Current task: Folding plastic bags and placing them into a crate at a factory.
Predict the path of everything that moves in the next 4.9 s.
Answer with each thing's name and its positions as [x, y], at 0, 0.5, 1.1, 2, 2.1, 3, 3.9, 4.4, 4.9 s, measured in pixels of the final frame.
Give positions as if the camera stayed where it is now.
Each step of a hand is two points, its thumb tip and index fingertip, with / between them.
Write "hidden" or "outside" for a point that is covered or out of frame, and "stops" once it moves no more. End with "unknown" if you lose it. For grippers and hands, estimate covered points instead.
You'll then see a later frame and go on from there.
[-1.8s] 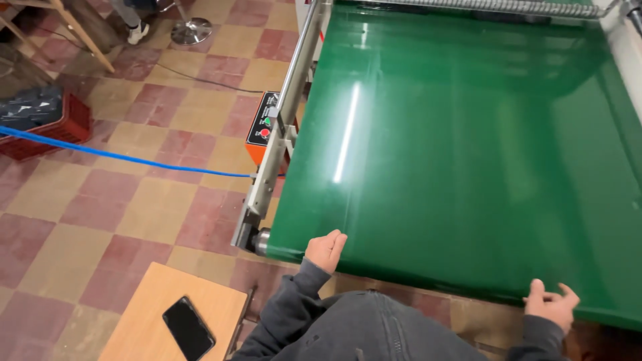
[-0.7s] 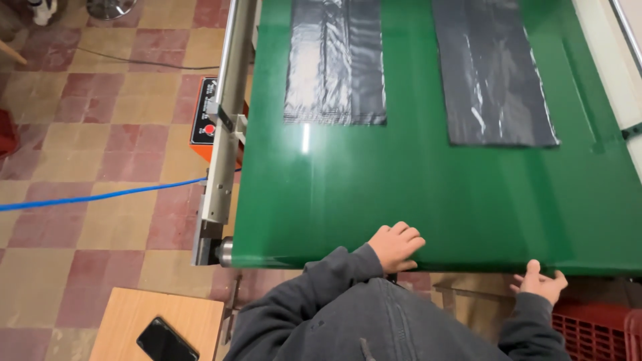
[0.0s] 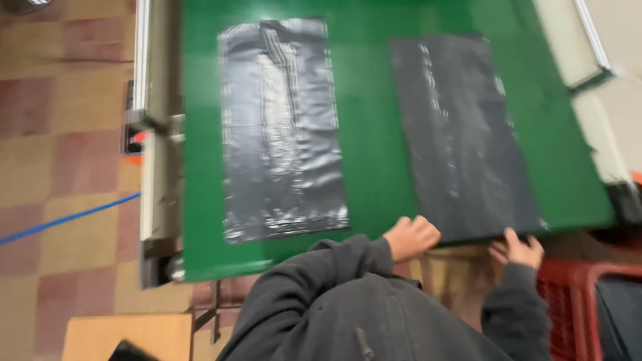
dark gray plastic bag: [463, 135] [455, 142] [467, 161] [432, 148] [440, 158] [431, 188] [443, 200] stops
dark gray plastic bag: [282, 130] [282, 130] [282, 130] [282, 130] [282, 130] [282, 130] [282, 130] [263, 178] [252, 174]
left hand: [423, 239]/[433, 231] [442, 269]/[453, 237] [421, 180]/[416, 177] [407, 122]/[421, 128] [378, 118]/[410, 128] [422, 222]/[409, 187] [434, 185]/[417, 187] [324, 223]/[297, 194] [287, 265]/[268, 231]
right hand: [512, 230]/[532, 234] [519, 211]/[540, 199] [573, 180]/[555, 161] [459, 105]/[462, 97] [474, 116]/[480, 113] [458, 196]/[468, 162] [468, 211]/[465, 206] [347, 263]/[345, 228] [290, 245]/[293, 228]

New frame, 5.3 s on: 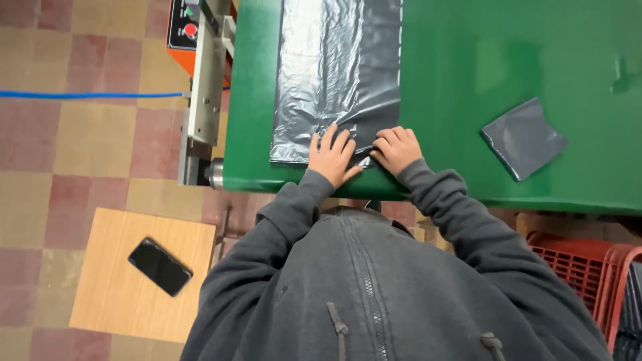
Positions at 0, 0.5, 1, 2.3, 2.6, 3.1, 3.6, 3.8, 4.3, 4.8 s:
dark gray plastic bag: [338, 65] [326, 66] [333, 38] [359, 92] [362, 96] [363, 96] [374, 77] [387, 68] [393, 76] [393, 124]
left hand: [361, 168]/[352, 140] [358, 173]/[349, 143] [338, 164]/[337, 148] outside/[308, 3] [321, 1]/[312, 7] [311, 3]/[347, 27] [334, 40]/[319, 19] [344, 71]/[343, 42] [382, 108]/[379, 104] [368, 89]/[380, 110]
right hand: [367, 150]/[374, 141] [407, 124]/[396, 115] [376, 135]/[367, 126] [410, 16]/outside [403, 17]/[410, 3] [421, 15]/[419, 13] [425, 67]/[419, 59] [424, 77]/[418, 65] [377, 113]/[370, 88] [396, 144]/[396, 145]

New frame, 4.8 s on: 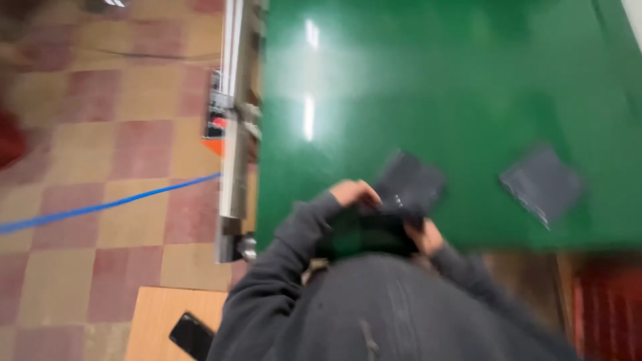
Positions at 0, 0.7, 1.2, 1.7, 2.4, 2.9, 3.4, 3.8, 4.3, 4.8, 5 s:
dark gray plastic bag: [543, 185] [543, 185] [543, 185] [522, 144] outside outside hidden hidden hidden hidden hidden
dark gray plastic bag: [401, 199] [410, 189] [495, 183] [513, 167] outside outside hidden hidden hidden hidden hidden
dark gray plastic bag: hidden hidden hidden hidden hidden hidden hidden [533, 81] [533, 81] [598, 138] [594, 132]
left hand: [364, 182]/[379, 199] [396, 176]/[380, 174] [482, 169]/[469, 163] [504, 141]/[484, 138] outside [633, 285]/outside [550, 253]/[553, 242] [519, 251]/[517, 239] [529, 255]/[549, 227] [561, 242]/[571, 213] [568, 238]/[573, 211]
right hand: [402, 226]/[403, 226] [422, 196]/[419, 202] [504, 181]/[524, 170] [539, 163]/[550, 156] outside outside outside [604, 261]/[608, 249] [621, 236]/[621, 239] [639, 179]/outside [623, 181]/outside

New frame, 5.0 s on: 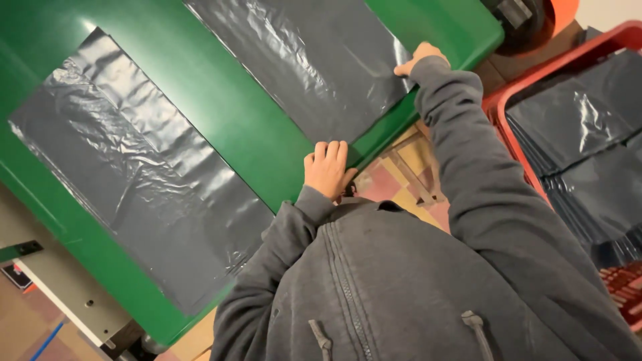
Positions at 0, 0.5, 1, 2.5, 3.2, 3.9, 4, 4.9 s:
dark gray plastic bag: [309, 55] [329, 42] [298, 156] [294, 108] [293, 114] [303, 136] [305, 136] [335, 139]
left hand: [353, 169]/[342, 142] [339, 156]/[338, 149] [248, 192]/[246, 186] [208, 129]/[243, 123] [203, 126]/[239, 124] [201, 134]/[235, 125] [215, 133]/[240, 129] [315, 164]/[314, 175]
right hand: [398, 72]/[422, 55] [423, 38]/[433, 5] [400, 126]/[401, 117] [358, 125]/[343, 121] [302, 59]/[296, 30] [348, 129]/[338, 131] [355, 133]/[347, 135] [329, 197]/[318, 194]

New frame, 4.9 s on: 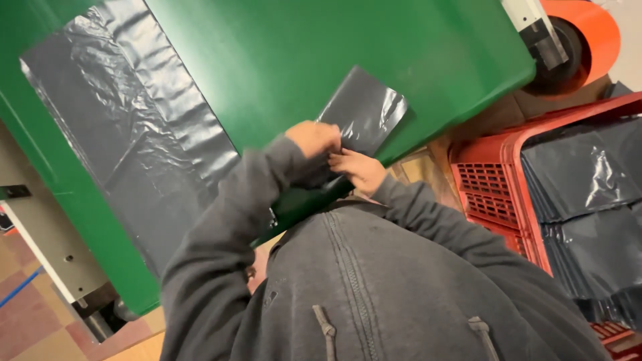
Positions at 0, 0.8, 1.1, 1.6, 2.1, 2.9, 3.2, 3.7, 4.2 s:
dark gray plastic bag: [353, 122] [363, 129] [336, 134] stops
dark gray plastic bag: [130, 130] [130, 130] [87, 196] [91, 196] [99, 171] [118, 122] [102, 117] [92, 134] [94, 160]
left hand: [340, 134]/[334, 147] [320, 119]/[314, 117] [206, 210]/[168, 182] [156, 287]/[118, 250] [104, 290]/[100, 279] outside [2, 92]/outside outside/[18, 127] [60, 206]/[54, 209]
right hand: [347, 170]/[336, 165] [319, 133]/[316, 107] [280, 175]/[280, 133] [191, 279]/[165, 237] [208, 238]/[199, 232] [121, 56]/[113, 30] [118, 56]/[119, 41] [145, 132]/[128, 129] [104, 201]/[76, 183]

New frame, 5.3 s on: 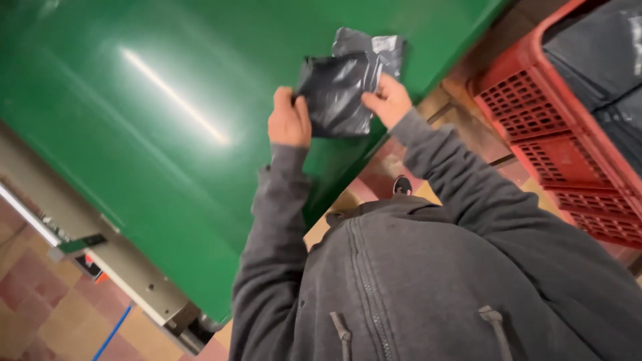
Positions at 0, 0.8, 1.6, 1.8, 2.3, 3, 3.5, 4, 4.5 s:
dark gray plastic bag: [373, 50] [385, 95] outside [631, 213] hidden hidden hidden hidden hidden
dark gray plastic bag: [337, 95] [400, 86] outside outside hidden hidden hidden hidden hidden
left hand: [299, 100]/[293, 94] [387, 78]/[387, 62] [482, 127]/[482, 111] [468, 128]/[470, 112] [416, 125]/[408, 111] [327, 187]/[317, 176] [310, 185]/[295, 174] [339, 149]/[326, 129] [384, 129]/[381, 92]
right hand: [362, 99]/[361, 84] [403, 81]/[410, 24] outside outside [620, 185]/[625, 164] [478, 125]/[469, 106] [455, 51]/[455, 54] [468, 15]/[466, 30] outside

